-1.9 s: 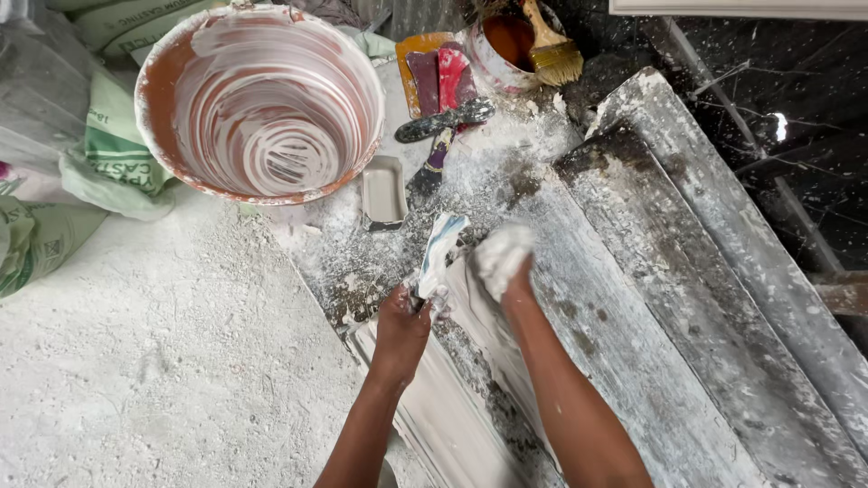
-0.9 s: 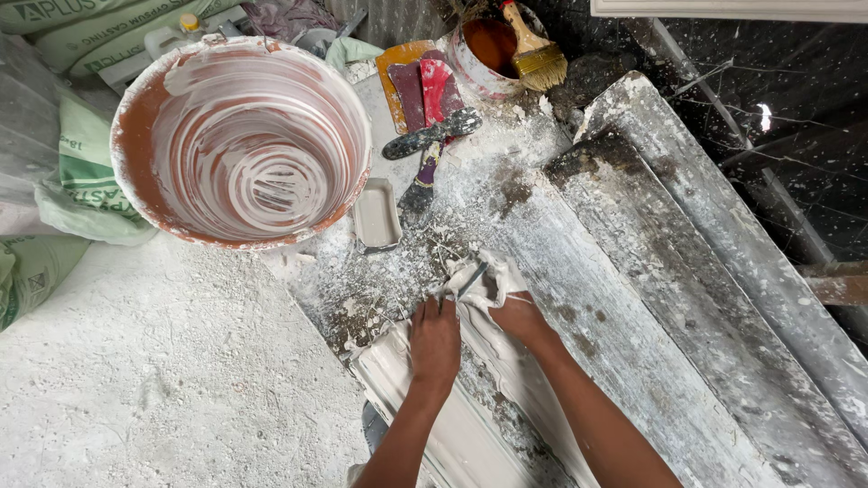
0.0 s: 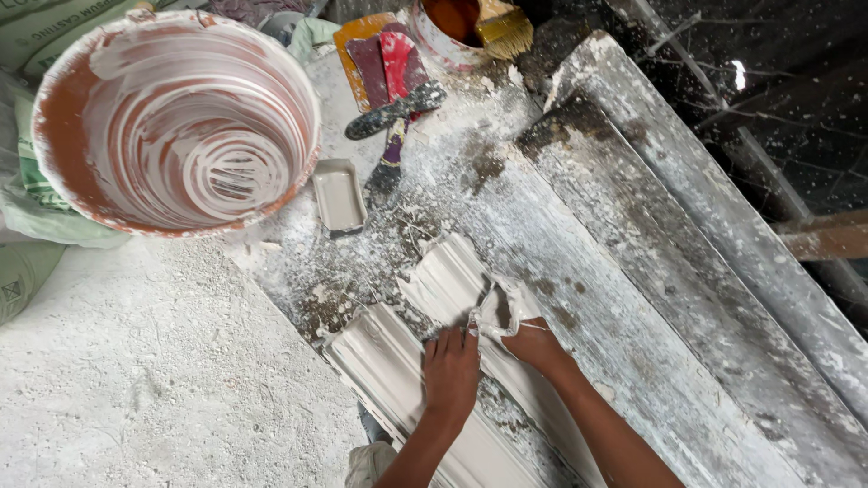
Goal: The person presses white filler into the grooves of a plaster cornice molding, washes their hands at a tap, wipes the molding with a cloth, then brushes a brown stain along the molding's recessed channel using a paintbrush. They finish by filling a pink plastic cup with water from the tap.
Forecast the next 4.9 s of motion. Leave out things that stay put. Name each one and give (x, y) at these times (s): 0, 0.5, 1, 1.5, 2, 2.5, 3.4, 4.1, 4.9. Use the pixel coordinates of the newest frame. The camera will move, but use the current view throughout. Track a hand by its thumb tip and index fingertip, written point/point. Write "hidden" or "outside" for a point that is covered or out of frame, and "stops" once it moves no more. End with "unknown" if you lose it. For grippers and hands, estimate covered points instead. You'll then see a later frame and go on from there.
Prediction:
blue plastic profile scraper: (486, 305) (541, 375) (638, 479) outside outside outside outside outside outside
left hand: (470, 351)/(469, 326) (527, 419)/(527, 396) outside outside outside outside outside outside outside
right hand: (481, 329)/(498, 279) (539, 400)/(555, 348) outside/(640, 457) outside outside outside outside outside outside

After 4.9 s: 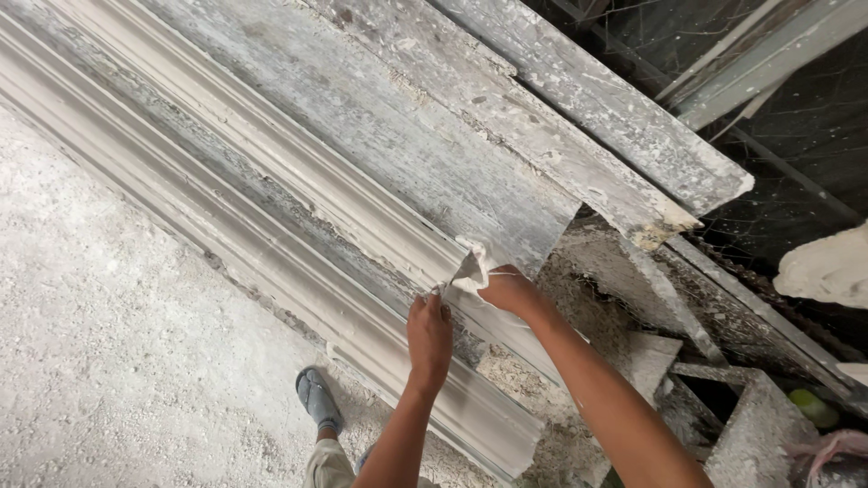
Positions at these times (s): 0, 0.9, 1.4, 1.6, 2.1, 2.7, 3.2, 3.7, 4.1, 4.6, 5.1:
blue plastic profile scraper: (460, 271) (481, 291) (553, 356) (570, 372) (603, 402) (399, 246) (423, 250) (428, 254) (425, 250) (511, 313) (568, 389)
left hand: (442, 308)/(439, 295) (465, 331)/(463, 307) (531, 390)/(532, 374) (540, 406)/(547, 392) (571, 417)/(576, 411) (407, 285)/(407, 271) (408, 288)/(405, 275) (411, 293)/(408, 275) (410, 292)/(405, 273) (495, 353)/(492, 329) (555, 413)/(557, 407)
right hand: (469, 283)/(478, 269) (495, 304)/(494, 281) (553, 353)/(562, 332) (570, 363)/(573, 348) (618, 399)/(600, 390) (498, 231)/(490, 232) (419, 256)/(424, 214) (418, 260)/(427, 220) (422, 257)/(432, 224) (517, 328)/(527, 303) (575, 372)/(564, 369)

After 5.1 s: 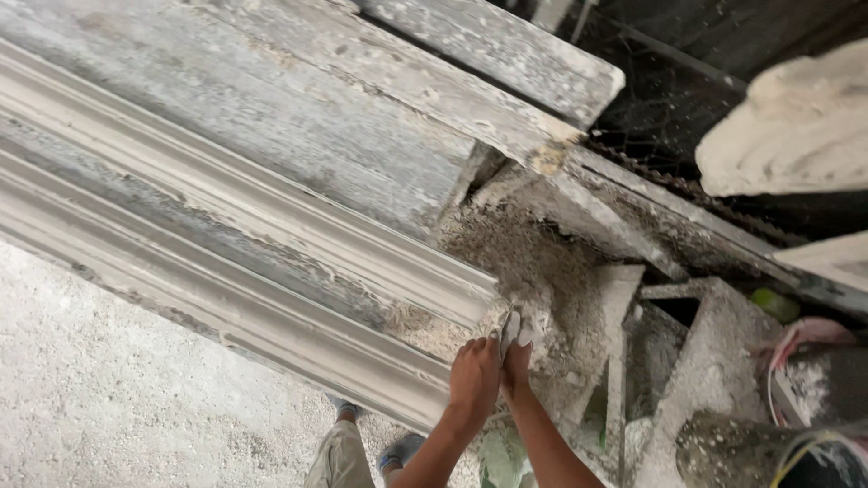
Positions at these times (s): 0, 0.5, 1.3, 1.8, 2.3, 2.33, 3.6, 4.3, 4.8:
blue plastic profile scraper: (505, 332) (515, 342) (689, 370) (698, 463) outside outside outside outside outside
left hand: (494, 358)/(494, 352) (502, 361)/(495, 345) (628, 389)/(626, 388) (631, 470)/(633, 475) outside outside (590, 474)/(601, 430) outside/(619, 469) outside
right hand: (509, 314)/(503, 314) (607, 334)/(592, 331) (774, 448)/(749, 411) (804, 460)/(781, 429) (733, 469)/(719, 450) (721, 471)/(709, 452) (611, 478)/(608, 475) outside outside

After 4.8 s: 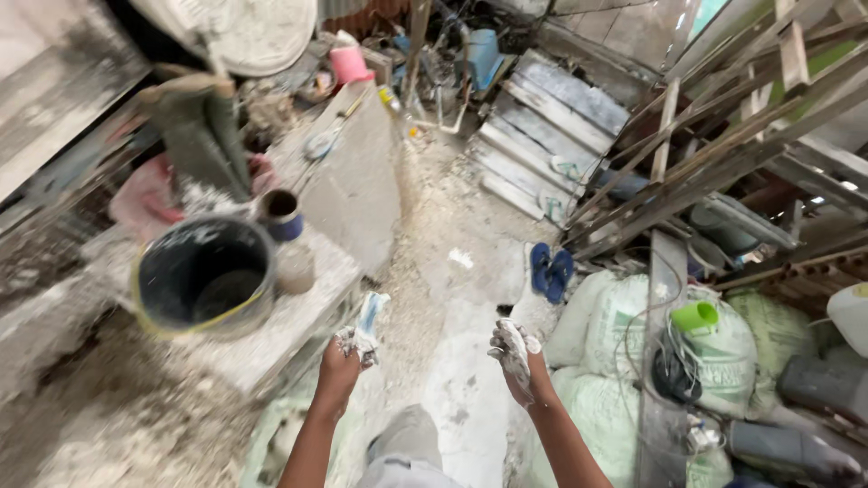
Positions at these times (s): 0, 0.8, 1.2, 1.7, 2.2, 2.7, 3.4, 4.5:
blue plastic profile scraper: (369, 319) (463, 155) (472, 120) (537, 154) (510, 165) (455, 206) (447, 224) (447, 224)
left hand: (359, 346)/(364, 335) (462, 167)/(463, 161) (480, 122)/(477, 122) (553, 145)/(548, 155) (527, 154)/(519, 165) (455, 200)/(461, 213) (414, 151)/(409, 149) (421, 146)/(413, 152)
right hand: (507, 331)/(501, 324) (538, 129)/(532, 130) (494, 69)/(486, 76) (488, 89)/(484, 102) (484, 91)/(482, 103) (435, 156)/(435, 153) (407, 150)/(405, 159) (401, 159)/(405, 162)

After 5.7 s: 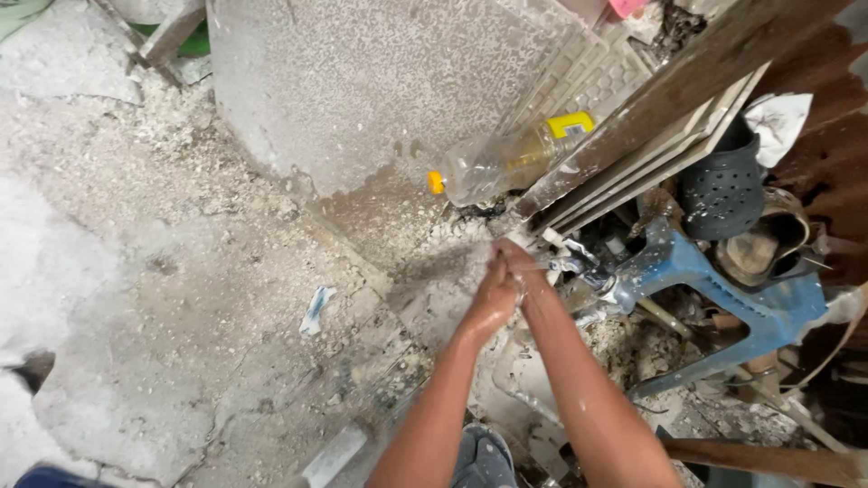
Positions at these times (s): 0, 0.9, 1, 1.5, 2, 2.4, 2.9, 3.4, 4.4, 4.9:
blue plastic profile scraper: (317, 309) (317, 309) (317, 309) (317, 309) (316, 305) (363, 282) (490, 280) (492, 271) (473, 289) (494, 285)
left hand: (517, 262)/(509, 244) (510, 233)/(516, 242) (500, 228)/(500, 235) (497, 293)/(495, 274) (314, 307)/(298, 297) (368, 293)/(353, 264) (492, 281)/(503, 280) (490, 267)/(494, 261) (460, 250)/(473, 274) (493, 271)/(501, 272)
right hand: (484, 235)/(485, 244) (481, 250)/(477, 256) (475, 272)/(486, 260) (489, 234)/(489, 254) (485, 269)/(470, 273) (495, 293)/(477, 304) (497, 301)/(469, 300) (498, 280)/(478, 283) (482, 285)/(475, 297) (492, 289)/(480, 297)

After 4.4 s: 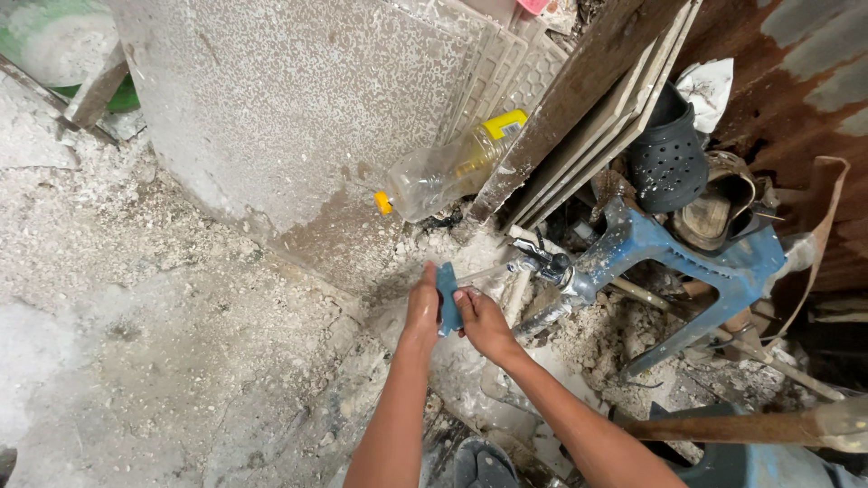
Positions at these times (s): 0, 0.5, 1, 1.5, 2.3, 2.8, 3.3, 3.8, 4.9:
blue plastic profile scraper: (448, 298) (467, 291) (464, 298) (471, 319) (478, 311) (320, 288) hidden hidden hidden
left hand: (429, 261)/(446, 283) (464, 276)/(473, 275) (457, 266)/(464, 277) (456, 256)/(455, 249) (588, 274)/(559, 286) (373, 333)/(334, 288) unknown
right hand: (456, 293)/(451, 305) (467, 294)/(458, 304) (462, 299)/(455, 316) (471, 268)/(447, 274) (474, 266)/(478, 286) (343, 232)/(277, 312) unknown

